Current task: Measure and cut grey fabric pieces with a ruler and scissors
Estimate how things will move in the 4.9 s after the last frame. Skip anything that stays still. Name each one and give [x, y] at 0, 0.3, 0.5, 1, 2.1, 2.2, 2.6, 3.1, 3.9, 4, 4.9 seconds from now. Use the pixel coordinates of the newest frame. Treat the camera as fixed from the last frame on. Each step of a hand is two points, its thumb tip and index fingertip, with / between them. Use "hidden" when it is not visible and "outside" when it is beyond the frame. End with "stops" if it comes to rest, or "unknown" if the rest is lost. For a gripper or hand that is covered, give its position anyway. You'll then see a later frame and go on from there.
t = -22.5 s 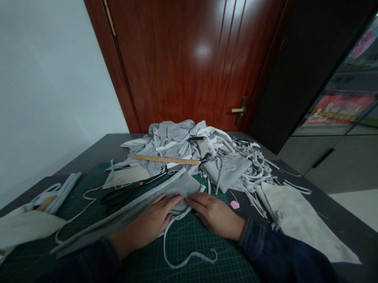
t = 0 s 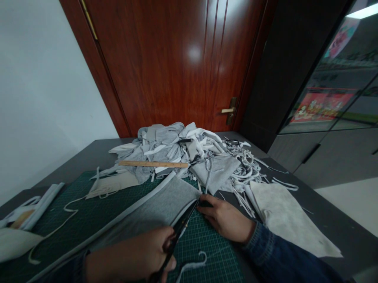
black tailor's scissors: [176, 237] [172, 236] [173, 236] [177, 236] [176, 237] [176, 239] [176, 243] [166, 242] [166, 241] [164, 242] [162, 242]
left hand: [178, 272]/[179, 255] [178, 270]/[180, 253] [181, 269]/[183, 253] [182, 265]/[187, 251] [185, 260]/[189, 245] [185, 260]/[188, 246] [184, 260]/[187, 244] [172, 269]/[179, 253] [172, 268]/[177, 251] [172, 266]/[177, 249] [163, 265]/[166, 250]
right hand: [208, 217]/[195, 212] [207, 217]/[195, 213] [207, 217]/[195, 212] [207, 218]/[195, 213] [207, 218]/[195, 214] [207, 217]/[195, 214] [206, 218]/[194, 214] [200, 224]/[185, 214] [202, 225]/[186, 215] [201, 225]/[186, 215] [203, 215]/[190, 202]

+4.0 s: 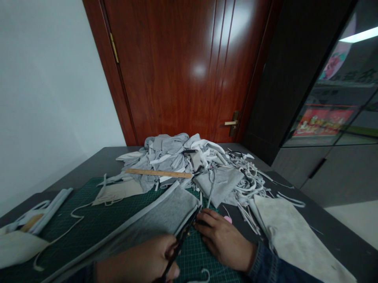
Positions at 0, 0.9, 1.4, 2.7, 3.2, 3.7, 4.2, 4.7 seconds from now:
grey fabric piece with pale edges: [151, 226] [152, 223] [151, 223] [160, 214] [148, 226] [148, 226] [139, 240] [139, 215]
black tailor's scissors: [180, 242] [176, 243] [171, 247] [185, 219] [179, 225] [111, 207] [46, 242] [46, 242]
left hand: [175, 281]/[181, 263] [166, 279]/[169, 264] [163, 282]/[168, 266] [170, 271]/[171, 254] [165, 274]/[168, 263] [96, 221]/[116, 203] [132, 219]/[141, 213] [157, 197]/[164, 198]
right hand: [205, 239]/[189, 227] [207, 228]/[194, 213] [206, 223]/[196, 207] [207, 227]/[198, 215] [208, 228]/[199, 216] [197, 200]/[190, 195] [191, 212]/[186, 213] [175, 246]/[170, 244]

